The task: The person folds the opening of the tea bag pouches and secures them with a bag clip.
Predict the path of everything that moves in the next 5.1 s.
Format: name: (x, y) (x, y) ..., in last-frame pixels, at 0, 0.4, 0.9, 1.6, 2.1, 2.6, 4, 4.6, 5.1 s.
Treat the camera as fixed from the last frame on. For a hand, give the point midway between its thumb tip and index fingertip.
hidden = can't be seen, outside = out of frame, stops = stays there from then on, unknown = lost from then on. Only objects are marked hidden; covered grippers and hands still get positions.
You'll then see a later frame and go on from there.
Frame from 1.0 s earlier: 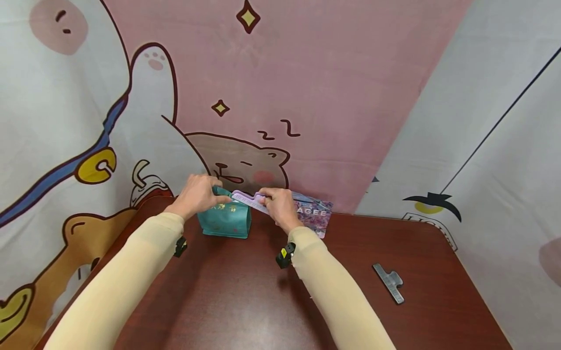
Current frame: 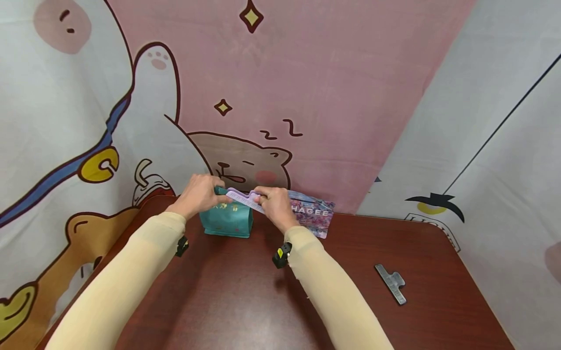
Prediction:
lilac plastic bag clip: (247, 200) (245, 199) (240, 197) (235, 195) stops
right hand: (258, 195) (257, 194) (253, 192) (248, 190) stops

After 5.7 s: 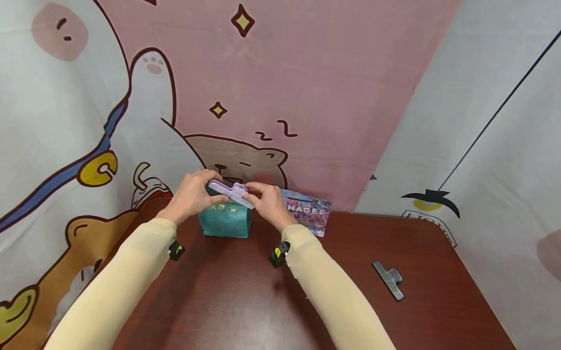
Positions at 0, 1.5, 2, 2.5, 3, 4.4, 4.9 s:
left hand: (231, 191) (253, 196) (265, 198) (273, 203) (282, 208) (301, 207) (307, 203)
right hand: (248, 190) (282, 199) (295, 201) (305, 203) (317, 204) (337, 208) (337, 207)

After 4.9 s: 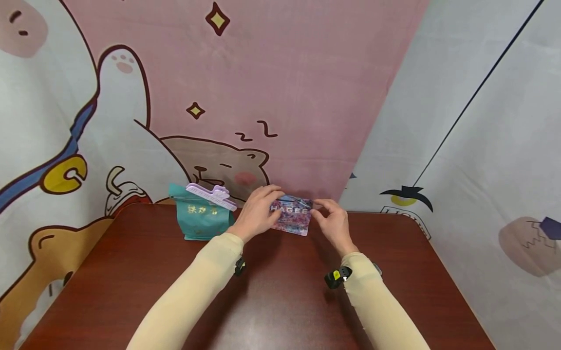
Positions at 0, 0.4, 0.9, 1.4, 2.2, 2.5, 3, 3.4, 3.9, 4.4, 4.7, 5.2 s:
left hand: (289, 203) (293, 203) (298, 201) (301, 201) (301, 204) (303, 203) (304, 204) (304, 205) (304, 206) (297, 203) stops
right hand: (319, 206) (317, 205) (316, 204) (314, 205) (312, 210) (312, 209) (310, 208) (310, 209) (309, 210) (309, 211) stops

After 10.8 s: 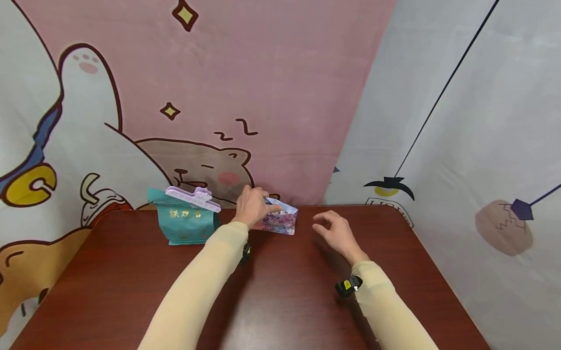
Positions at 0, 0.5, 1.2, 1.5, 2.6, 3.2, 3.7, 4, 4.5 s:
right hand: (321, 223) (330, 230) (346, 242) (353, 246) (365, 258) (367, 264) (367, 264) (366, 264) (362, 259)

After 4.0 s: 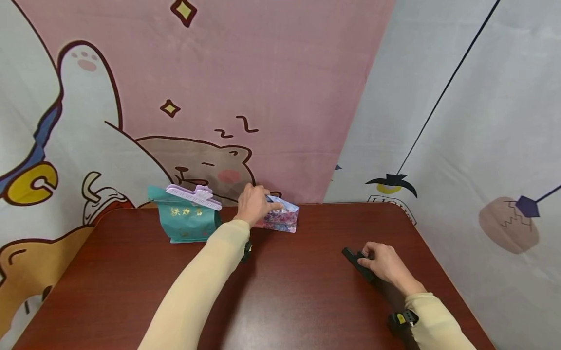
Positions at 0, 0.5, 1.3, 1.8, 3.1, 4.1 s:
dark gray bag clip: (359, 263) (356, 262) (348, 253) (339, 245) (327, 230) (318, 221)
right hand: (368, 262) (364, 257) (356, 248) (348, 241) (337, 225) (327, 217)

